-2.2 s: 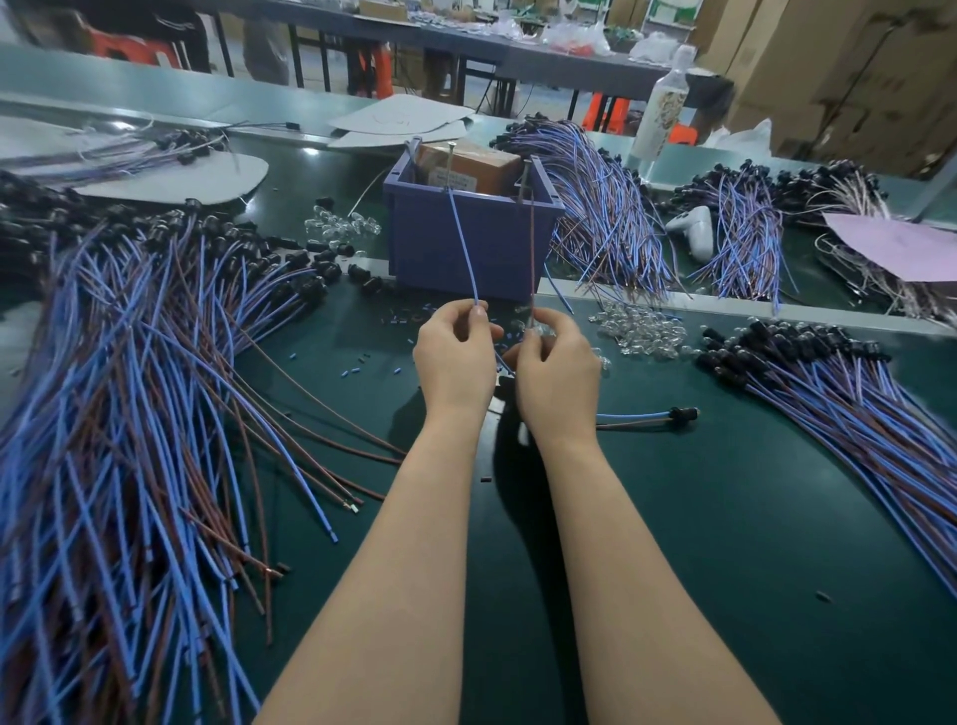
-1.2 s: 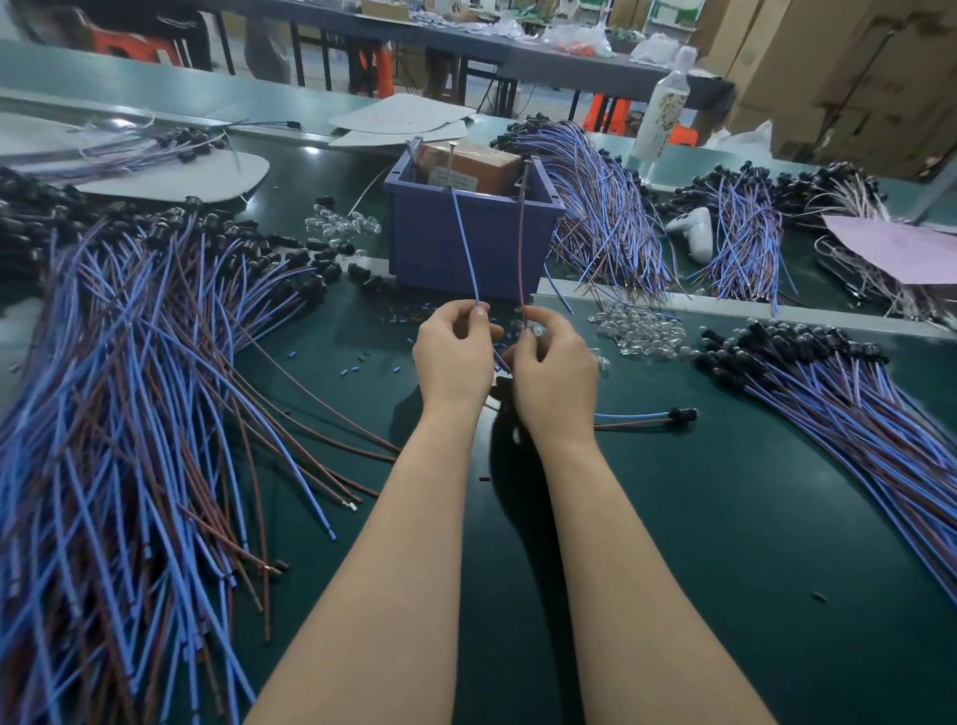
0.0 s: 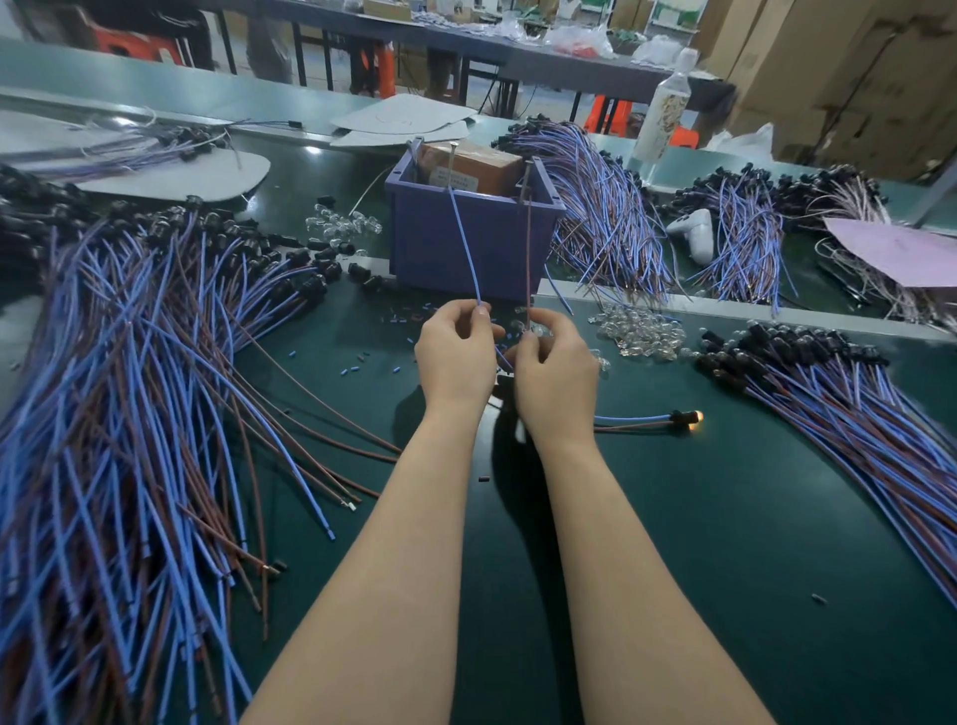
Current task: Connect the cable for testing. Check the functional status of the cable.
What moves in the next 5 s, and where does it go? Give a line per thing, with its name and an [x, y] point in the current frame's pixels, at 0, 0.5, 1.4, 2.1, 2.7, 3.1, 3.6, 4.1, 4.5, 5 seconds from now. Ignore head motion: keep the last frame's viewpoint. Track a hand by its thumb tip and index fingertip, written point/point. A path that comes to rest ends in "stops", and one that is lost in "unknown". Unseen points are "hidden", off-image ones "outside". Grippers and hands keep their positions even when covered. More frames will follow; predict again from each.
blue and brown cable with black lamp socket: [604, 423] [603, 424] [604, 426] outside [956, 411] hidden hidden hidden hidden hidden
blue and brown cable with black lamp socket: hidden hidden hidden hidden hidden hidden hidden hidden [320, 379] [577, 281]
left hand: [477, 305]/[490, 307] [474, 306]/[485, 306] [485, 304]/[498, 305] outside [895, 384]/[892, 381] [788, 368]/[825, 369] [318, 249]/[342, 222] [174, 261]/[190, 240] [218, 257]/[226, 231] [533, 289]/[538, 302]
right hand: [528, 333]/[522, 313] [525, 335]/[517, 311] [523, 330]/[512, 315] outside outside/[939, 459] [844, 413]/[840, 396] [388, 320]/[365, 312] [267, 318]/[260, 329] [264, 291]/[258, 304] [716, 243]/[696, 241]

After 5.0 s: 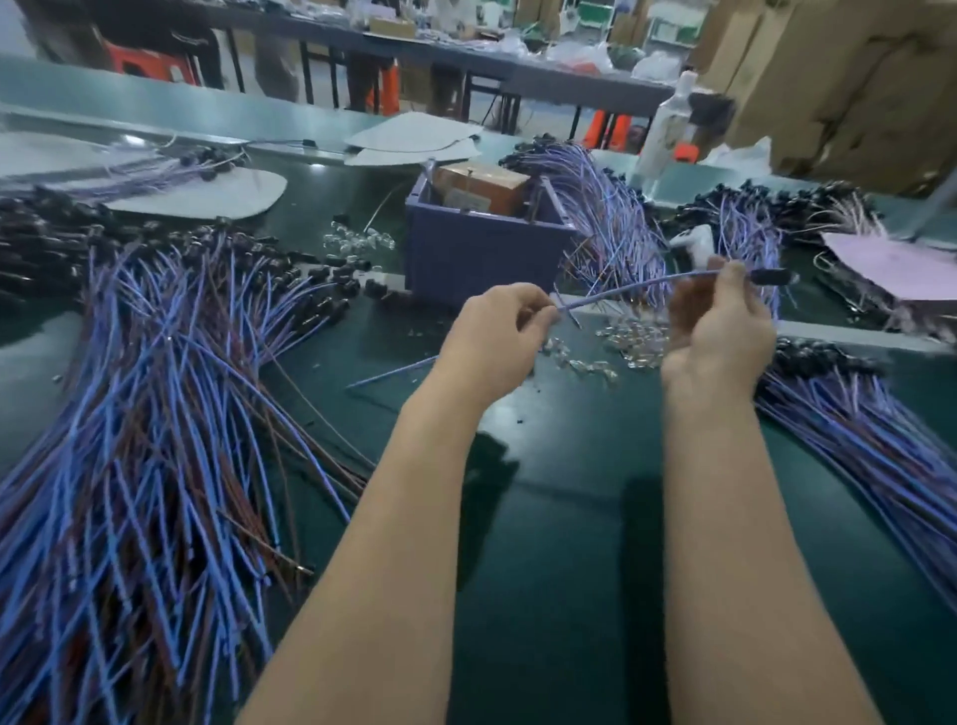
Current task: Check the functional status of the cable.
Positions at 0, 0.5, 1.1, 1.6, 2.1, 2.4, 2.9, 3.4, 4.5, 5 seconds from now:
blue and brown cable with black lamp socket: [591, 297] [680, 346] [699, 348] [716, 365] [730, 372] [714, 362] [642, 372] [622, 380] [602, 421] [600, 423]
left hand: [549, 304]/[554, 317] [568, 334]/[567, 344] [527, 323]/[527, 333] [521, 310]/[525, 301] [487, 308]/[504, 312] [526, 309]/[539, 335] [546, 314]/[551, 321] [515, 309]/[527, 307] [486, 305]/[480, 279] [480, 296]/[472, 268]
right hand: [722, 262]/[704, 261] [708, 334]/[690, 340] [649, 329]/[641, 333] [651, 328]/[646, 334] [671, 336]/[666, 340] [649, 331]/[641, 335] [573, 331]/[570, 328] [569, 319]/[561, 324] [538, 339]/[536, 302] [531, 335]/[528, 303]

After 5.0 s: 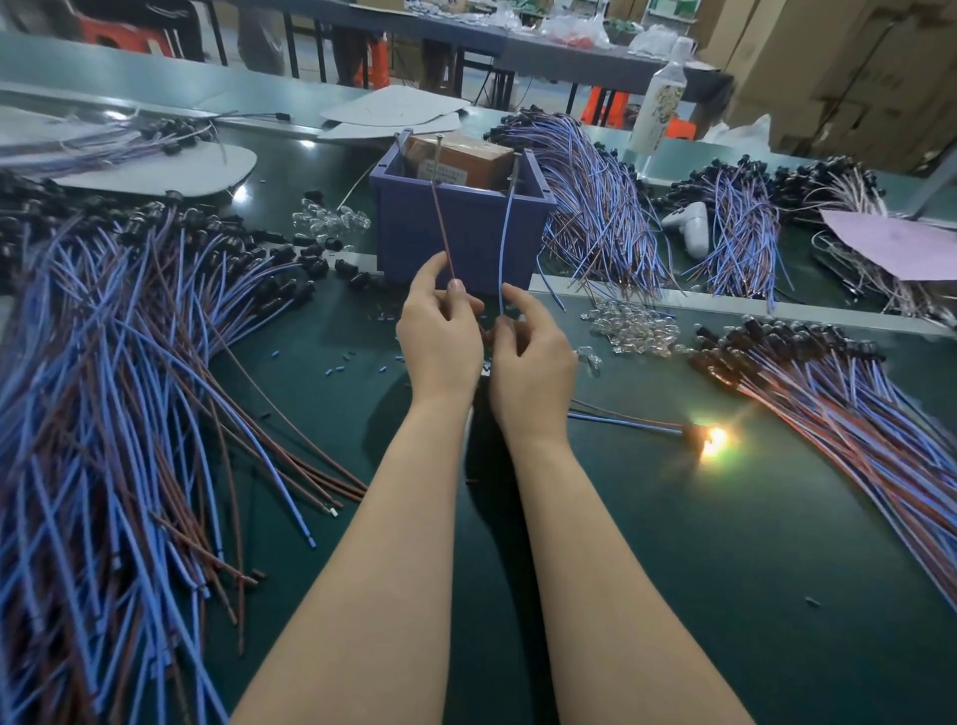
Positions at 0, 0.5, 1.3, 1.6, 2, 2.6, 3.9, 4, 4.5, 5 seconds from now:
blue and brown cable with black lamp socket: [579, 413] [577, 413] [871, 210] outside outside hidden hidden hidden hidden hidden
blue and brown cable with black lamp socket: hidden hidden hidden hidden hidden hidden hidden hidden [574, 290] [599, 329]
left hand: [449, 277]/[442, 247] [453, 275]/[443, 245] [760, 187]/[729, 216] [852, 303]/[886, 326] [883, 430]/[872, 426] [698, 269]/[716, 268] [235, 249]/[226, 224] [244, 248]/[238, 220] [537, 294]/[543, 312] [497, 311]/[502, 317]
right hand: [504, 319]/[502, 284] [502, 319]/[497, 285] [813, 207]/[780, 236] outside [941, 485]/[917, 463] [731, 341]/[724, 320] [287, 350]/[288, 321] [295, 343]/[303, 322] [650, 282]/[648, 272] [624, 321]/[619, 324]

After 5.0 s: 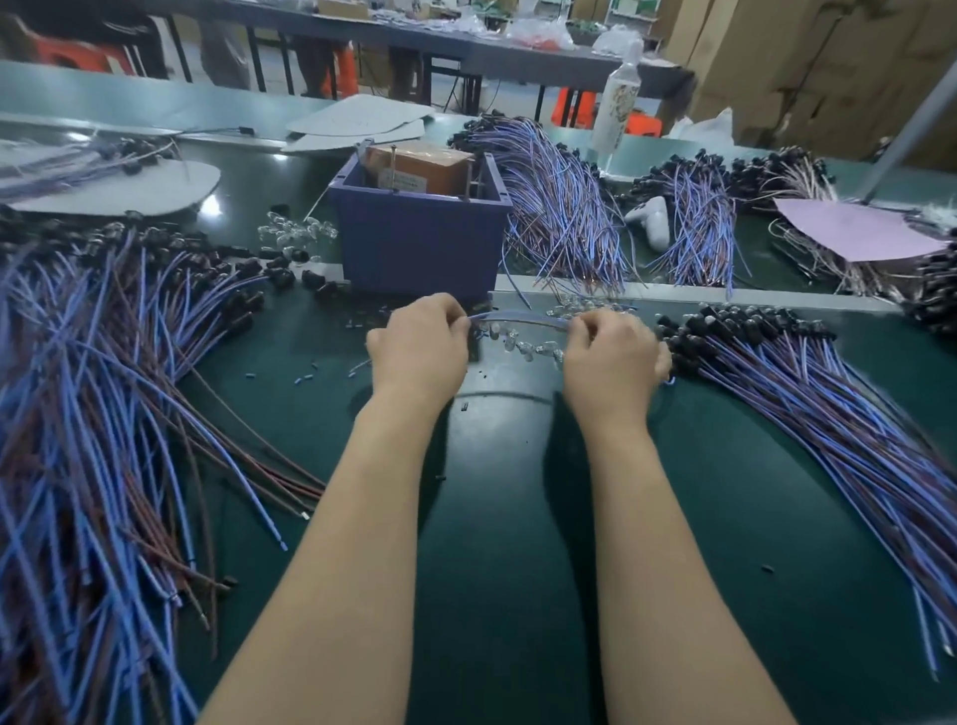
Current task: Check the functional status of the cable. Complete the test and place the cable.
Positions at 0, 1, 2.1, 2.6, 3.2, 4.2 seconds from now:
blue and brown cable with black lamp socket: [559, 323] [596, 356] [497, 371] [492, 377] [498, 385] [490, 359]
left hand: [460, 311]/[466, 317] [372, 316]/[379, 284] [427, 292]/[431, 293] [430, 307]/[439, 311] [438, 310]/[449, 309] [447, 296]/[456, 296]
right hand: [583, 314]/[580, 318] [568, 314]/[555, 315] [470, 340]/[458, 343] [505, 320]/[498, 321] [505, 341]/[504, 340] [472, 326]/[459, 334]

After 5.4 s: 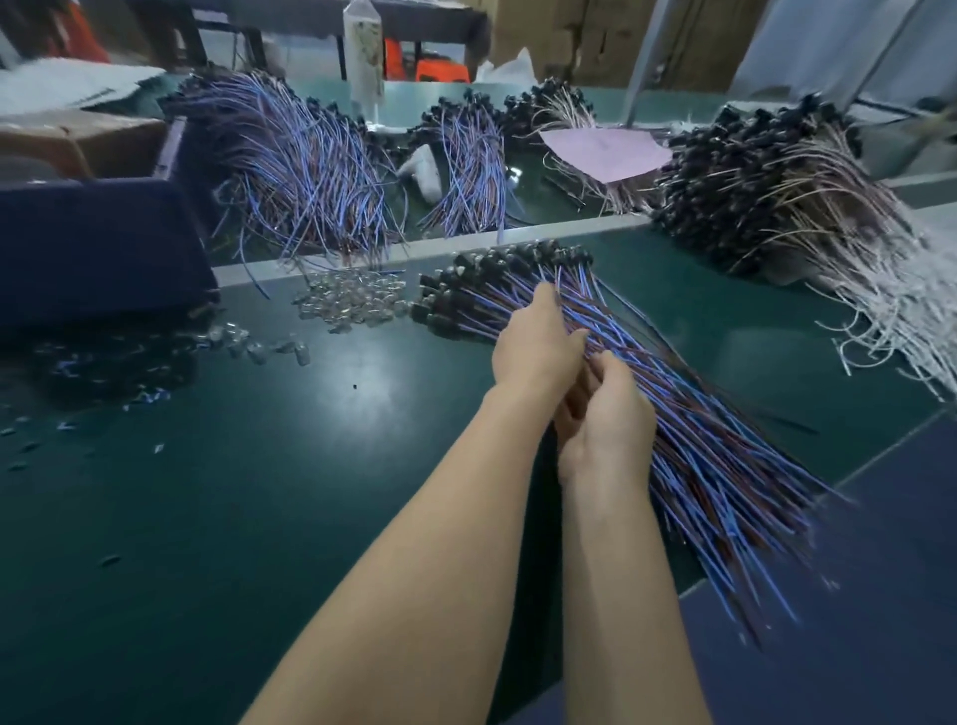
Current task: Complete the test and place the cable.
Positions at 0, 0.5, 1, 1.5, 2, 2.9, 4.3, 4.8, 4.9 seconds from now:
blue and brown cable with black lamp socket: hidden hidden hidden hidden outside [81, 288] [286, 324] [249, 333] [245, 331]
left hand: [583, 324]/[557, 307] [94, 236]/[90, 216] outside outside outside outside outside/[33, 327] outside outside
right hand: [592, 354]/[574, 346] [236, 290]/[205, 271] outside outside outside [102, 291]/[60, 330] [166, 326]/[186, 335] [92, 341]/[111, 370] [93, 334]/[113, 364]

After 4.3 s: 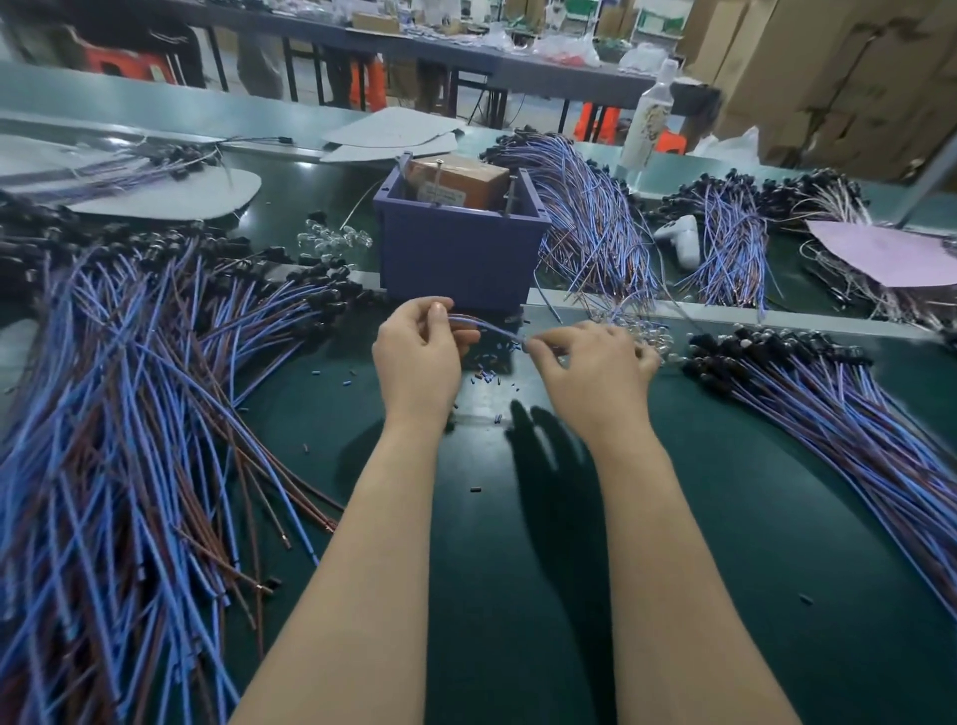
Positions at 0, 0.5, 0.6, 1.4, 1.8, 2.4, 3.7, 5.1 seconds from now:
blue and brown cable with black lamp socket: [621, 351] [597, 351] [595, 349] [560, 441] [569, 443] [553, 432] [544, 424] [540, 419]
left hand: [431, 306]/[453, 306] [379, 324]/[393, 305] [361, 330]/[368, 306] [483, 320]/[493, 315] [491, 329]/[500, 331] [470, 308]/[480, 303] [470, 312]/[454, 261] [466, 300]/[447, 254]
right hand: [533, 329]/[529, 337] [505, 329]/[500, 351] [513, 325]/[508, 348] [505, 345]/[489, 364] [510, 337]/[495, 346] [551, 333]/[546, 312] [530, 326]/[525, 299] [532, 321]/[526, 298]

